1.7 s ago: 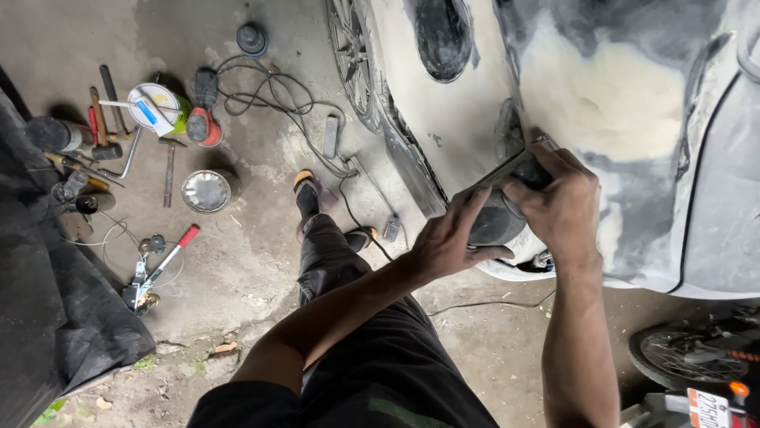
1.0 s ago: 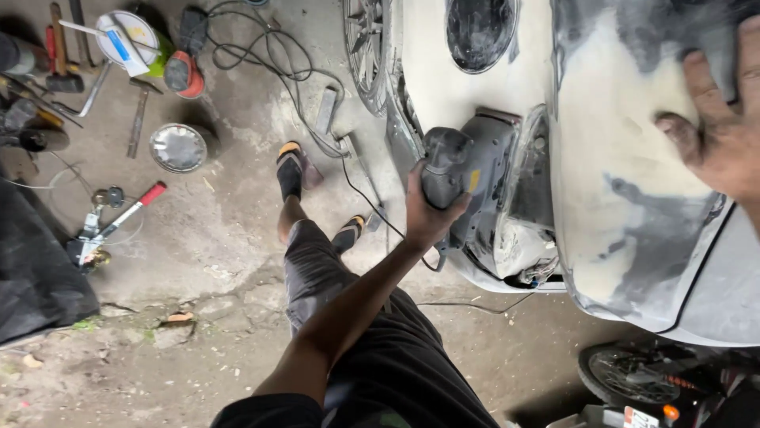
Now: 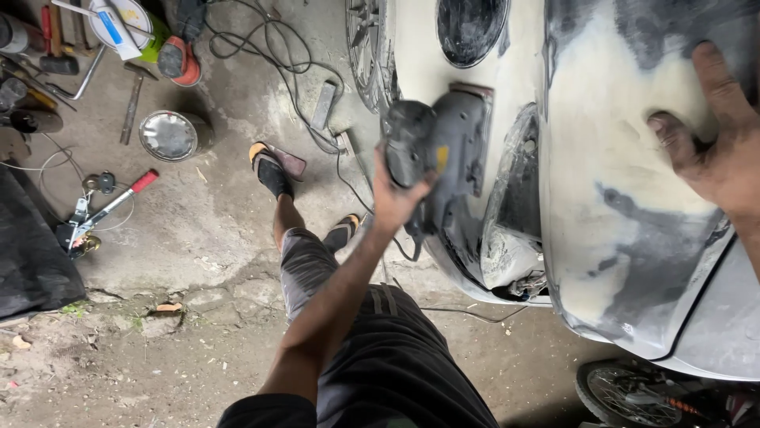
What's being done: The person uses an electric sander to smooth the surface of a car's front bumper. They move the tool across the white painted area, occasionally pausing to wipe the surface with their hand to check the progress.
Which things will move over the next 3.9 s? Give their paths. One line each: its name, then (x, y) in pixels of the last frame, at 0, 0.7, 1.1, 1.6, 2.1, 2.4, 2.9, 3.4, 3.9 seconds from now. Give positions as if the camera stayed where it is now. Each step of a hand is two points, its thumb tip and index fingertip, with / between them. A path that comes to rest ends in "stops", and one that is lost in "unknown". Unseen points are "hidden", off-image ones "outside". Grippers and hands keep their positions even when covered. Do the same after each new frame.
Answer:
black electric sander: (439, 157) (398, 98) (395, 104) (453, 175) (403, 97) (382, 79) (428, 161) (404, 127) (388, 112)
left hand: (434, 175)/(395, 134) (392, 101)/(360, 76) (385, 107)/(348, 84) (449, 197)/(409, 151) (397, 105)/(360, 74) (376, 82)/(349, 60) (424, 181)/(386, 138) (398, 141)/(363, 110) (378, 114)/(344, 94)

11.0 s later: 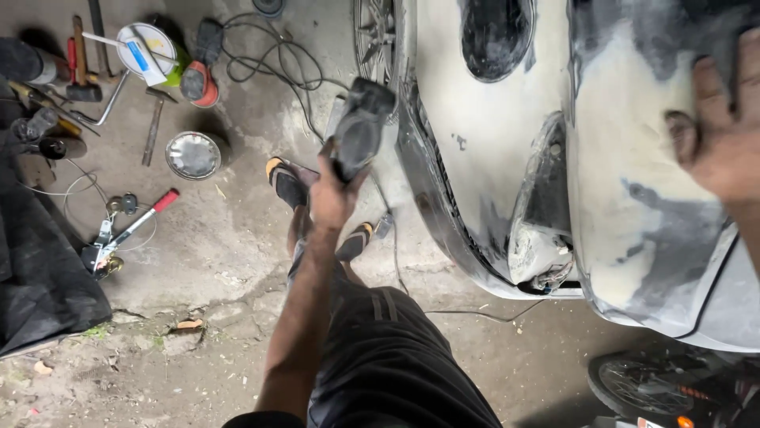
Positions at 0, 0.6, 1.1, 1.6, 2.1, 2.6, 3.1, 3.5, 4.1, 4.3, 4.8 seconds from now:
black electric sander: (360, 128) (217, 203) (229, 231) (329, 175) (340, 196) (345, 207) (342, 205) (340, 202) (312, 184) (325, 189) (356, 211)
left hand: (367, 167)/(327, 140) (239, 241)/(190, 225) (244, 266)/(197, 255) (329, 230)/(287, 191) (335, 249)/(305, 209) (338, 257)/(312, 221) (335, 255)/(307, 218) (332, 249)/(303, 216) (307, 234)/(277, 198) (318, 239)/(287, 202) (348, 256)/(321, 220)
right hand: (686, 112)/(708, 61) (458, 153)/(458, 107) (461, 209)/(453, 171) (446, 160)/(446, 119) (466, 161)/(467, 114) (468, 191)/(468, 150) (463, 184)/(464, 144) (456, 164)/(454, 123) (443, 132)/(440, 92) (457, 159)/(450, 131) (456, 148)/(448, 119)

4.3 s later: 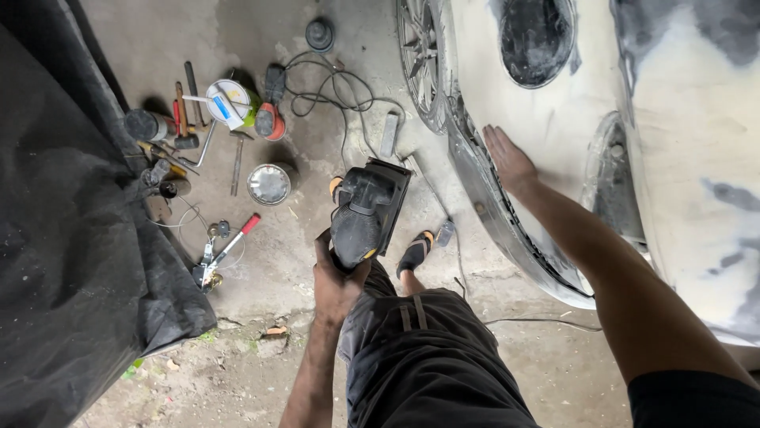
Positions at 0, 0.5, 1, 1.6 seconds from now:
black electric sander: (368, 213) (399, 231) (381, 218) (388, 223)
left hand: (364, 259)/(336, 227) (394, 274)/(367, 241) (380, 263)/(351, 231) (389, 263)/(360, 237)
right hand: (503, 169)/(494, 141) (503, 157)/(491, 129) (512, 170)/(497, 144) (495, 148)/(486, 112)

